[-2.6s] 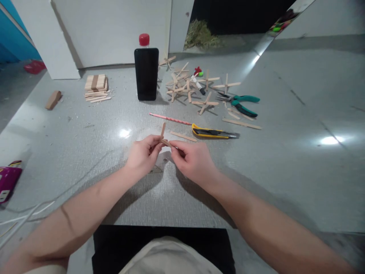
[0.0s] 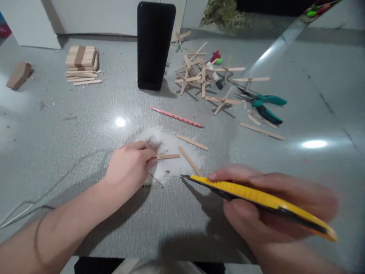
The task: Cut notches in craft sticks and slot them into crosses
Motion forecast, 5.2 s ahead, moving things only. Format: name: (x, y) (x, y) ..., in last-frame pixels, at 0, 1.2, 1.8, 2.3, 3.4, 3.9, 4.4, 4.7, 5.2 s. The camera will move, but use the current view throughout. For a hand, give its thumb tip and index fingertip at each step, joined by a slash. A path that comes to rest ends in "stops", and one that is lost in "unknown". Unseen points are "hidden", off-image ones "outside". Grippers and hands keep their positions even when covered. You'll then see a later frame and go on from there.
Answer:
yellow and black utility knife: hidden (216, 183) (212, 183) (208, 185) (226, 178) (241, 185) (237, 184) (231, 185) (227, 187)
notched wooden craft stick: (164, 157) (167, 157) (167, 157) (168, 157) (168, 154) (173, 146) (171, 148) stops
left hand: (153, 158)/(154, 163) (166, 167)/(176, 149) (168, 167)/(175, 148) (167, 167)/(175, 148) (166, 161)/(166, 159) (162, 149)/(165, 153) (170, 157)/(178, 148) (172, 159)/(172, 151) (172, 158)/(173, 152)

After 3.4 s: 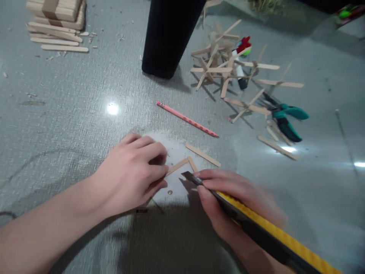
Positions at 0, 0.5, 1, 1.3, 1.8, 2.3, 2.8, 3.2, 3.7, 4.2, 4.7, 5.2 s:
yellow and black utility knife: (259, 228) (296, 252) (296, 256) (285, 255) (277, 256) (272, 255) (265, 257) (267, 250) (267, 248) (250, 243) (246, 239) (235, 233)
notched wooden craft stick: (173, 169) (183, 163) (181, 166) (178, 168) (178, 167) (178, 167) (177, 167) (178, 167) (177, 168) (175, 167) (175, 169) (173, 170)
left hand: (170, 181)/(169, 174) (168, 166)/(170, 170) (180, 180)/(190, 167) (181, 183)/(182, 170) (182, 181)/(182, 171) (182, 182)/(180, 174) (182, 180)/(181, 174) (181, 168)/(180, 151) (176, 164)/(167, 167) (171, 162)/(167, 167) (165, 165)/(170, 172) (158, 161)/(166, 170)
right hand: (202, 188)/(203, 189) (210, 192)/(224, 191) (206, 191)/(216, 189) (203, 193)/(213, 194) (202, 193)/(209, 196) (202, 192)/(205, 197) (201, 194)/(202, 199) (199, 192)/(199, 195) (198, 190)/(198, 191) (197, 186)/(193, 193) (193, 186)/(191, 192) (185, 187)/(182, 191)

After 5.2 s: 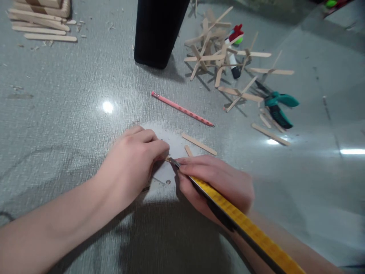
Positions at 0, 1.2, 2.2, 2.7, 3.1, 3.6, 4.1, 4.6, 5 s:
yellow and black utility knife: (228, 212) (230, 216) (227, 218) (213, 223) (238, 221) (362, 156) (232, 158) (245, 156) (245, 156)
notched wooden craft stick: (169, 160) (169, 159) (169, 160) (169, 159) (170, 161) (194, 185) (197, 179) (165, 140) (166, 153)
left hand: (153, 152)/(161, 160) (153, 154)/(162, 162) (155, 155)/(161, 162) (152, 156)/(158, 164) (152, 158)/(159, 161) (185, 208)/(181, 204) (167, 184)/(188, 191) (160, 149)/(167, 133) (172, 162)/(170, 151)
right hand: (181, 175)/(177, 177) (182, 177)/(181, 177) (182, 179)/(177, 177) (181, 177)/(171, 182) (189, 180)/(187, 181) (243, 142)/(244, 140) (221, 162)/(236, 160) (199, 163)/(190, 165) (198, 169)/(193, 170)

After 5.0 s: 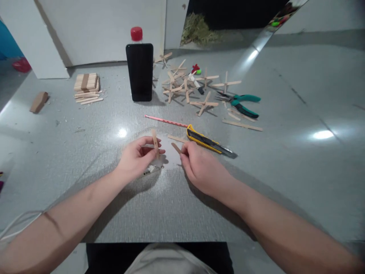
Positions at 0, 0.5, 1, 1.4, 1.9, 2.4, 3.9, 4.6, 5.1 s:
notched wooden craft stick: (156, 145) (161, 146) (163, 148) (165, 152) (163, 149) (171, 156) (164, 148) (159, 145) (160, 145)
wooden craft stick: (179, 150) (172, 154) (173, 153) (174, 156) (174, 152) hidden (175, 152) stops
left hand: (160, 150)/(160, 145) (162, 155)/(166, 145) (160, 152)/(168, 147) (165, 156)/(169, 152) (160, 152)/(162, 148) (151, 145)/(158, 142) (165, 160)/(158, 152) (162, 150)/(167, 148) (162, 149)/(161, 150)
right hand: (182, 156)/(181, 158) (179, 159)/(172, 156) (181, 161)/(177, 162) (182, 164)/(184, 169) (180, 156)/(171, 153) (182, 153)/(175, 157) stops

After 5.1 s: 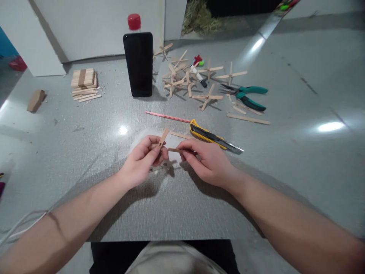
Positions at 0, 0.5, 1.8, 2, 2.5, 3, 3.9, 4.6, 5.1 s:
yellow and black utility knife: (214, 138) (208, 136) (211, 109) (197, 135) (190, 146) stops
notched wooden craft stick: (161, 142) (161, 147) (150, 130) stops
wooden craft stick: (178, 151) (181, 140) stops
left hand: (164, 146)/(163, 147) (165, 146)/(160, 148) (153, 141)/(144, 143) (152, 140)/(144, 137) (150, 139)/(145, 133) (152, 139)/(146, 135) (152, 139)/(147, 135) (147, 134)/(144, 132) (149, 137)/(144, 135)
right hand: (183, 152)/(178, 155) (197, 139)/(196, 132) (219, 129)/(228, 127) (205, 148)/(207, 134) (194, 156)/(183, 138) (194, 154)/(181, 137) (193, 155)/(180, 141) (196, 154)/(182, 139) (194, 155)/(181, 138)

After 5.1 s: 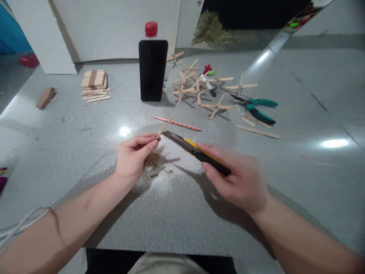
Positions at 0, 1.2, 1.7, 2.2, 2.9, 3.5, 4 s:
yellow and black utility knife: (197, 153) (197, 154) (202, 153) (199, 156) (207, 146) (198, 152) (194, 153)
notched wooden craft stick: (160, 133) (162, 132) (159, 132) (164, 133) (185, 162) (183, 167) (179, 167)
left hand: (159, 142)/(154, 140) (161, 141)/(155, 139) (157, 138)/(153, 136) (159, 141)/(156, 139) (172, 158)/(179, 163) (175, 167)/(180, 169) (152, 141)/(155, 140)
right hand: (204, 164)/(193, 146) (201, 165)/(189, 148) (208, 163)/(196, 147) (205, 167)/(192, 148) (200, 163)/(206, 152) (194, 169)/(204, 157) (193, 172)/(203, 158)

